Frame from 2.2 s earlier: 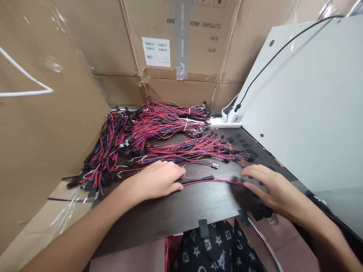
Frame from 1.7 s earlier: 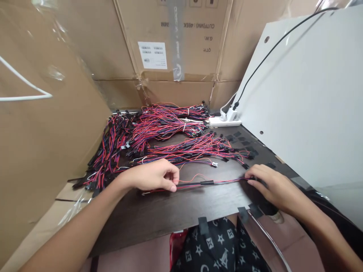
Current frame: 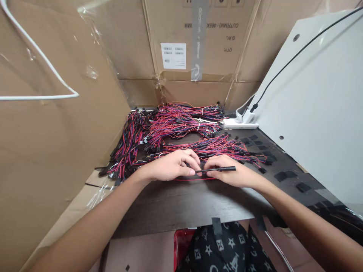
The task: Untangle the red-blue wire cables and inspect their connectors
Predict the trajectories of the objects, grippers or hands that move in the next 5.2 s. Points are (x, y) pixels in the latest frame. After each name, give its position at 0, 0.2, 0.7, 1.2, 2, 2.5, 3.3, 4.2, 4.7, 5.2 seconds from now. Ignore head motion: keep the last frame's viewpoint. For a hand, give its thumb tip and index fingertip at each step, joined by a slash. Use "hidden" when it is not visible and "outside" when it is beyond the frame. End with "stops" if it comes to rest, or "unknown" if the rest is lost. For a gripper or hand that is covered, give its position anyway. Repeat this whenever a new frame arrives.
red-blue wire cable with black connectors: (199, 177) (200, 178) (204, 176) (205, 175) (207, 176) (212, 171) (206, 186) (198, 196) (197, 203) (178, 202)
left hand: (197, 175)/(200, 178) (198, 180)/(200, 184) (196, 181)/(202, 178) (195, 174)/(198, 177) (196, 176)/(193, 171) (197, 175)/(193, 175) (189, 178)/(196, 172) (187, 185)/(196, 188) (167, 194)/(173, 204) (181, 182)/(186, 184)
right hand: (207, 173)/(206, 177) (207, 173)/(209, 177) (213, 176)/(211, 175) (215, 179)/(214, 178) (219, 183)/(223, 180) (227, 174)/(233, 175) (241, 189)/(236, 193) (239, 186)/(234, 194) (242, 189)/(239, 193) (228, 190)/(230, 197)

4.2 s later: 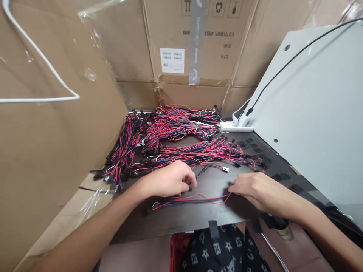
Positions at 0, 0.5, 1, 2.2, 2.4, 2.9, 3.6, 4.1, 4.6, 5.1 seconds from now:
red-blue wire cable with black connectors: (196, 199) (194, 206) (175, 205) (162, 194) (160, 193) (167, 194) (186, 208) (191, 205) (168, 193) (161, 193)
left hand: (185, 188)/(194, 191) (165, 197)/(171, 207) (179, 185)/(184, 187) (216, 196)/(213, 192) (221, 195)/(218, 193) (230, 190)/(228, 194) (230, 197)/(225, 199) (234, 190)/(229, 192) (223, 192)/(222, 198) (231, 189)/(224, 190)
right hand: (236, 189)/(231, 197) (238, 191)/(236, 196) (225, 193)/(227, 200) (245, 190)/(231, 184) (241, 187)/(230, 184) (236, 191)/(232, 190) (246, 194)/(250, 195) (249, 190)/(257, 195) (240, 195)/(240, 198) (238, 185)/(235, 192)

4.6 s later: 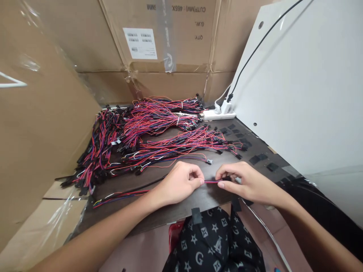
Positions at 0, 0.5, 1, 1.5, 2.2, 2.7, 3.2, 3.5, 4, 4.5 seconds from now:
red-blue wire cable with black connectors: (145, 192) (133, 194) (128, 193) (160, 196) (156, 197) (134, 190) (123, 191) (127, 192) (129, 190) (130, 190)
piece of black tape with pale backing: (197, 215) (197, 215) (197, 215) (197, 215) (196, 199) (196, 189) (200, 187) (201, 188) (196, 193) (200, 191)
left hand: (203, 181)/(203, 187) (207, 178)/(201, 179) (207, 178)/(204, 180) (199, 177)/(200, 178) (195, 180)/(199, 182) (193, 181)/(197, 186) (192, 183)/(193, 184) (188, 183)/(191, 185) (188, 186)/(191, 187) (197, 184)/(196, 184)
right hand: (218, 182)/(218, 185) (213, 173)/(213, 180) (213, 173)/(212, 179) (208, 169)/(205, 172) (215, 198)/(204, 202) (198, 186)/(200, 192) (200, 184)/(203, 189) (201, 186)/(204, 191) (198, 191)/(198, 197) (197, 191)/(201, 196)

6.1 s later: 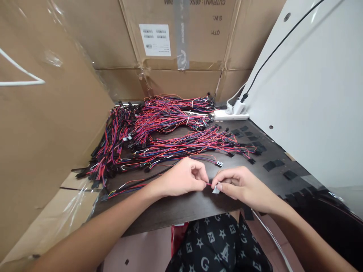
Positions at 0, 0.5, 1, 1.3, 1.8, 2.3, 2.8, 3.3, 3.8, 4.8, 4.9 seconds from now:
red-blue wire cable with black connectors: (145, 184) (149, 180) (152, 179) (153, 180) (151, 181) (151, 180) (155, 178) (155, 178) (155, 178) (153, 178) (151, 181)
piece of black tape with pale backing: (216, 190) (216, 187) (218, 182) (214, 183) (214, 188) (214, 185) (209, 172) stops
left hand: (205, 187)/(207, 186) (204, 181)/(206, 188) (207, 178)/(207, 184) (205, 179)/(205, 186) (206, 181)/(204, 185) (203, 176)/(203, 182) (204, 177)/(203, 182) (202, 174)/(201, 180) (203, 177)/(205, 181) stops
right hand: (215, 188)/(211, 191) (215, 186)/(212, 189) (217, 180)/(213, 182) (215, 181)/(212, 185) (211, 186)/(213, 193) (213, 183)/(214, 190) (212, 170)/(206, 172) (209, 170)/(204, 171) (208, 175)/(203, 171) (208, 176)/(209, 180) (208, 176)/(210, 179)

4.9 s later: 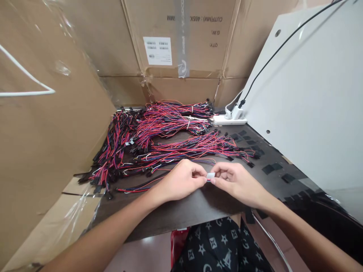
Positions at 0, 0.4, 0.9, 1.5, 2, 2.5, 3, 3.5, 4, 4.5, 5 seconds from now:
red-blue wire cable with black connectors: (154, 184) (143, 189) (136, 196) (149, 192) (214, 184) (160, 184) (161, 177) (154, 183) (173, 199) (200, 173) (159, 176)
piece of black tape with pale backing: (210, 176) (211, 178) (212, 176) (213, 176) (216, 185) (213, 176) (208, 171) (210, 176) (211, 177) hidden hidden
left hand: (206, 180)/(208, 186) (208, 183)/(205, 188) (211, 182)/(208, 184) (212, 182)/(206, 185) (216, 189)/(211, 188) (204, 176)/(205, 185) (203, 174)/(206, 175) (213, 182)/(205, 187) (211, 179)/(206, 181) (207, 178)/(206, 182) (206, 177)/(199, 182)
right hand: (210, 179)/(211, 182) (214, 187)/(206, 179) (213, 181)/(212, 173) (212, 181)/(217, 180) (222, 184)/(219, 194) (208, 174)/(213, 173) (207, 175)/(210, 173) (211, 174)/(210, 178) (217, 179)/(216, 186) (214, 176)/(211, 178) (216, 178)/(210, 171)

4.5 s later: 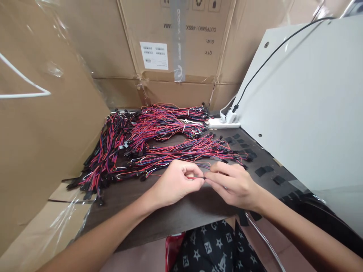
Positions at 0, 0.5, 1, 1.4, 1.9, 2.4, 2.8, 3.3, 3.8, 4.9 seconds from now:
red-blue wire cable with black connectors: (196, 177) (153, 181) (204, 178) (192, 175) (188, 176) (188, 174) (185, 177) stops
piece of black tape with pale backing: (177, 234) (177, 234) (177, 234) (177, 234) (177, 234) (177, 234) (177, 234) (178, 194) (179, 166) (185, 167)
left hand: (202, 181)/(201, 186) (201, 180)/(194, 186) (200, 181)/(194, 192) (188, 177)/(186, 189) (182, 177)/(181, 188) (183, 175)/(182, 183) (182, 176)/(182, 185) (181, 178)/(181, 186) (180, 178)/(182, 186) (183, 179)/(183, 188)
right hand: (209, 180)/(206, 181) (211, 181)/(206, 175) (216, 180)/(213, 178) (244, 173)/(241, 177) (242, 170)/(234, 170) (227, 157)/(227, 160) (187, 235)/(188, 224) outside/(170, 270) (194, 181)/(179, 165) (197, 179)/(184, 167)

